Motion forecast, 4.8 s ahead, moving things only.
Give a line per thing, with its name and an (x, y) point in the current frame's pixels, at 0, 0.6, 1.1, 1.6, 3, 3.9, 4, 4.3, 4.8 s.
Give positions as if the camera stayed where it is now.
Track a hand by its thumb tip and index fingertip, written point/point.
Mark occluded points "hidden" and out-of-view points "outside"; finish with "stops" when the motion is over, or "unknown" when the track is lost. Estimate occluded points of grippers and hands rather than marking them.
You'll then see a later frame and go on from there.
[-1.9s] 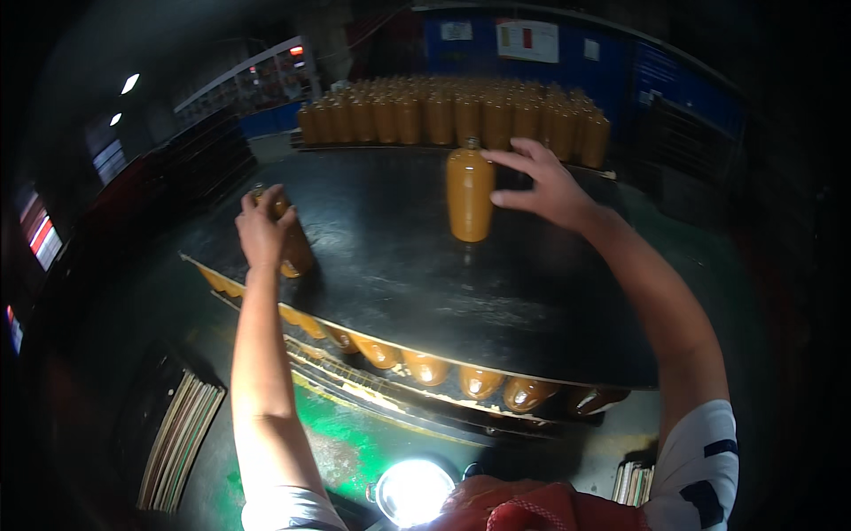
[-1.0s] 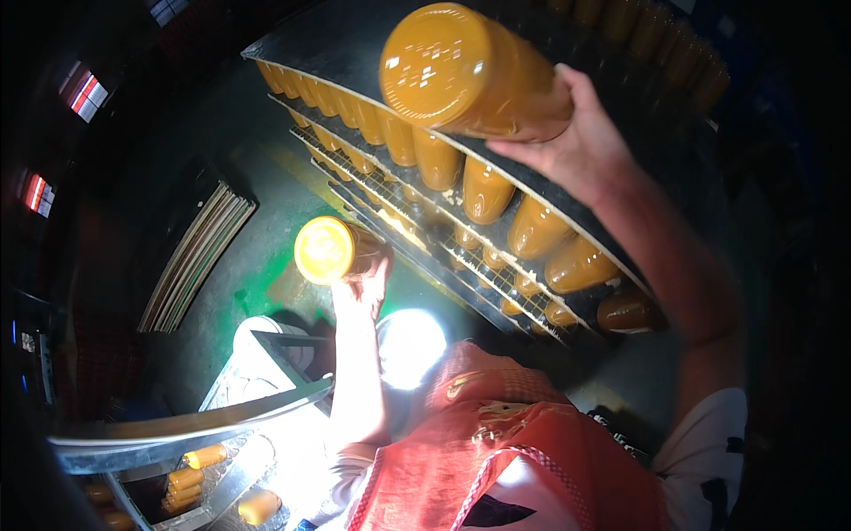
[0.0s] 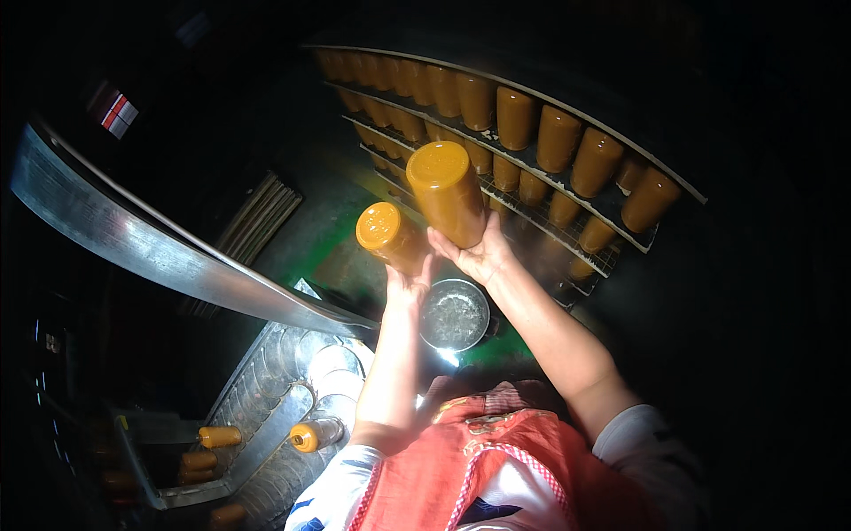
amber bottle: (391, 236) (351, 417) (225, 419) (205, 447) (205, 447) hidden hidden hidden hidden
amber bottle: (447, 192) (510, 365) (344, 425) (223, 405) (233, 457) hidden hidden hidden hidden
large black board: (532, 56) (532, 56) (532, 56) (532, 56) (532, 56) (593, 54) (596, 57) (604, 78) (622, 77)
left hand: (384, 249)/(409, 237) (318, 398)/(339, 385) (231, 400)/(220, 394) (226, 450)/(216, 444) (398, 278)/(399, 265) (417, 47)/(423, 56) (416, 46)/(421, 55) (439, 34)/(438, 45) (474, 33)/(468, 43)
right hand: (490, 205)/(448, 214) (521, 347)/(490, 354) (376, 381)/(368, 359) (258, 370)/(243, 362) (712, 295)/(714, 279) (696, 95)/(695, 108) (696, 94)/(695, 108) (684, 99)/(695, 116) (716, 119)/(722, 140)

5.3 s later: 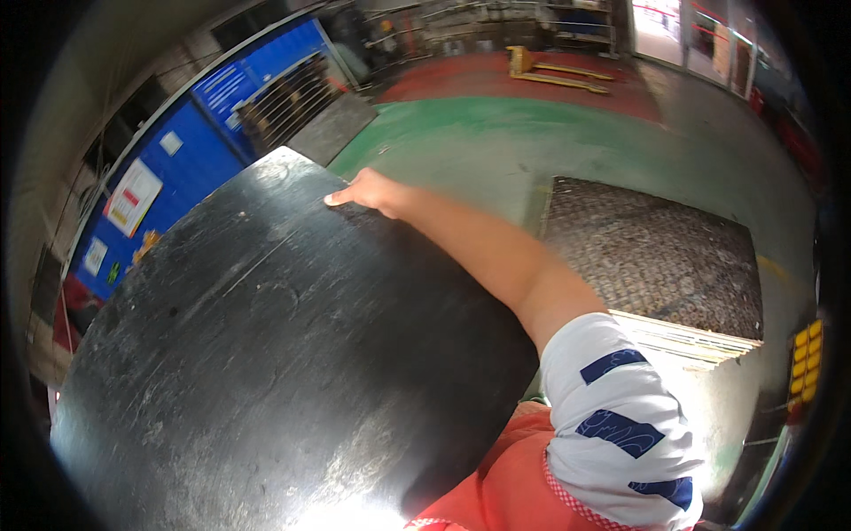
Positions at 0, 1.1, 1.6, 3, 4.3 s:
large black board: (293, 358) (766, 164) (624, 300) (624, 300) hidden
left hand: (213, 469)/(216, 463) (610, 324)/(545, 295) (547, 387)/(538, 400) (556, 356)/(550, 361) (315, 506)/(292, 501)
right hand: (320, 204)/(337, 201) (766, 165)/(761, 173) (698, 370)/(700, 387) (692, 350)/(695, 361) (325, 475)/(297, 477)

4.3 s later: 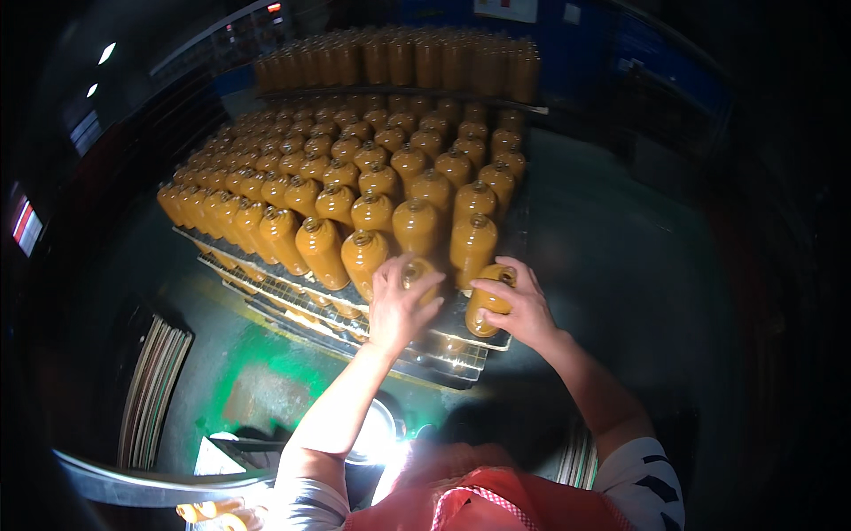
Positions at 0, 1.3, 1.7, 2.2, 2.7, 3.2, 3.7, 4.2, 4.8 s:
amber bottle: (420, 283) (266, 414) (289, 487) outside outside (223, 490) stops
amber bottle: (489, 300) (304, 385) (405, 418) (369, 510) outside (227, 516) stops
amber bottle: (364, 262) (364, 262) (364, 262) (364, 262) (364, 262) (364, 262) (364, 262) (355, 300) (293, 441)
amber bottle: (472, 250) (472, 250) (472, 250) (472, 250) (472, 250) (472, 250) (472, 250) (520, 292) (413, 398)
left hand: (434, 305)/(437, 279) (270, 418)/(283, 404) (272, 483)/(287, 471) outside outside outside (284, 524)/(264, 507) (352, 366)/(333, 326) (232, 453)/(234, 430)
right hand: (486, 312)/(478, 282) (314, 379)/(288, 389) (398, 413)/(372, 427) (371, 491)/(361, 482) outside outside outside (472, 346)/(471, 300) (455, 416)/(435, 383)

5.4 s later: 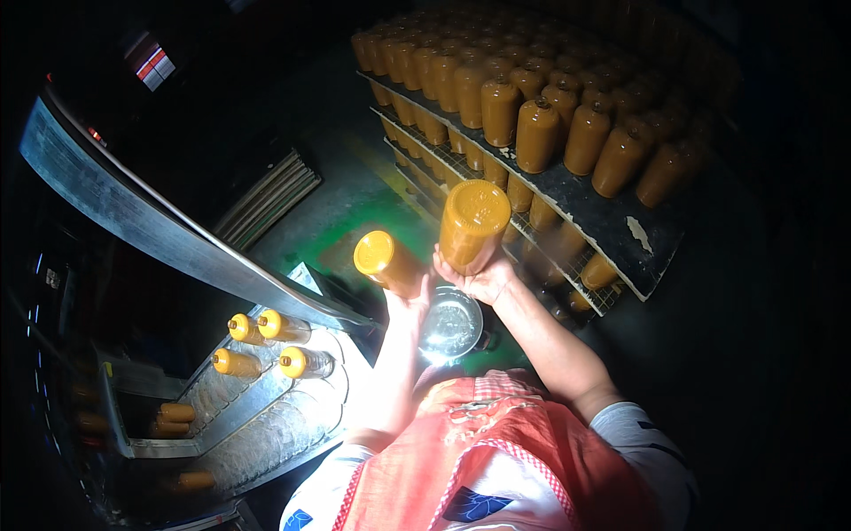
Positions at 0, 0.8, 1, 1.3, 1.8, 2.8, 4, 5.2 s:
amber bottle: (390, 263) (360, 400) (272, 434) (189, 419) (166, 401) hidden hidden hidden
amber bottle: (472, 226) (510, 354) (493, 380) (394, 387) (238, 324) (202, 380) hidden hidden
amber bottle: (537, 134) (537, 134) (537, 134) (537, 134) (537, 134) (537, 134) (559, 135) (400, 266)
amber bottle: (664, 173) hidden hidden hidden hidden hidden (667, 175) (503, 231)
left hand: (384, 271)/(408, 260) (322, 385)/(339, 376) (241, 421)/(242, 415) (181, 409)/(170, 407) (179, 391)/(168, 386) (231, 380)/(226, 370) (558, 153)/(559, 127) (392, 272)/(415, 269)
right hand: (485, 223)/(448, 234) (518, 342)/(494, 345) (510, 365)/(489, 369) (434, 357)/(417, 358) (278, 298)/(273, 285) (458, 383)/(456, 371) (647, 184)/(654, 165) (506, 235)/(475, 239)

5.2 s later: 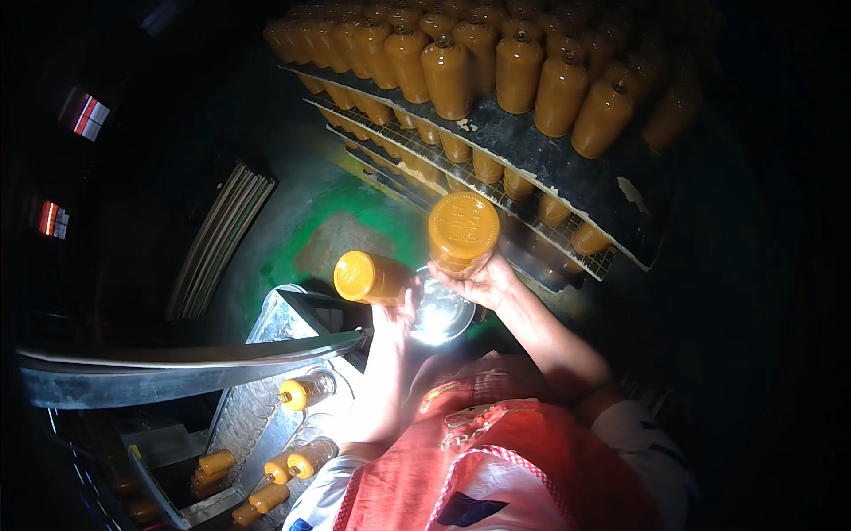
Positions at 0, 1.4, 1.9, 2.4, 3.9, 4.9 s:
amber bottle: (372, 279) (211, 453) (200, 467) (200, 467) hidden hidden
amber bottle: (463, 234) (395, 443) (210, 438) (210, 457) hidden hidden
amber bottle: (602, 117) hidden hidden hidden (614, 119) (423, 273)
amber bottle: (669, 119) hidden hidden hidden (661, 118) (528, 228)
left hand: (370, 281)/(393, 270) (209, 434)/(199, 433) (225, 460)/(216, 455) (277, 478)/(273, 471) (627, 146)/(639, 121) (398, 276)/(414, 264)
right hand: (473, 226)/(440, 239) (418, 396)/(398, 385) (229, 438)/(217, 435) (272, 464)/(264, 462) (656, 112)/(663, 86) (558, 189)/(526, 198)

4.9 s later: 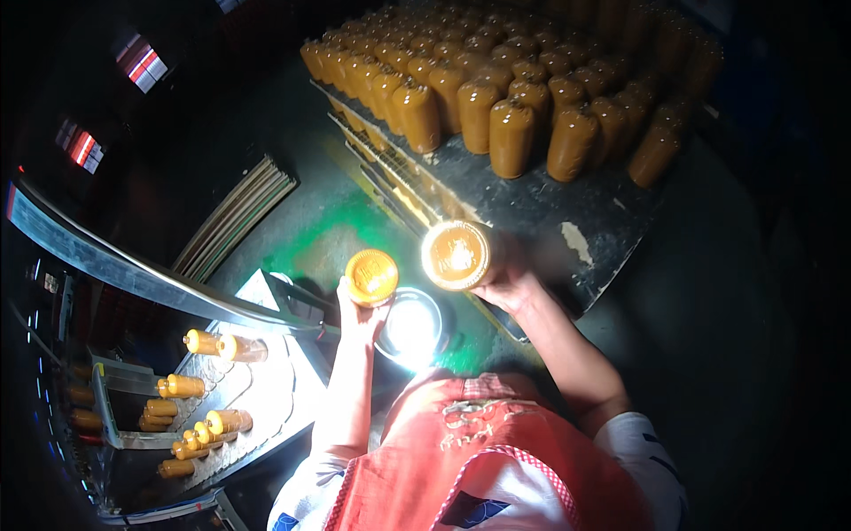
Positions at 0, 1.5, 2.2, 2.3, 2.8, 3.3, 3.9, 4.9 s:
amber bottle: (371, 277) (491, 161) (484, 169) (484, 169) (484, 169) (484, 169) (484, 169) hidden
amber bottle: (459, 255) (588, 197) (590, 197) (590, 197) (590, 197) (590, 197) (590, 197) hidden
amber bottle: (511, 137) (511, 137) (518, 136) (516, 134) (386, 109) (344, 249) (316, 265) (226, 433)
amber bottle: (572, 142) (572, 142) (572, 142) (572, 140) (576, 71) (389, 209) (359, 238) (235, 436)
left hand: (346, 273)/(365, 267) (499, 178)/(506, 153) (522, 151)/(543, 129) (522, 147)/(542, 124) (342, 84)/(336, 64) (330, 258)/(355, 250) (303, 276)/(330, 264) (214, 435)/(206, 428)
right hand: (488, 223)/(458, 226) (581, 201)/(580, 172) (566, 148)/(556, 121) (566, 147)/(557, 120) (631, 62)/(629, 30) (409, 204)/(372, 217) (371, 243)/(335, 249) (230, 418)/(228, 403)

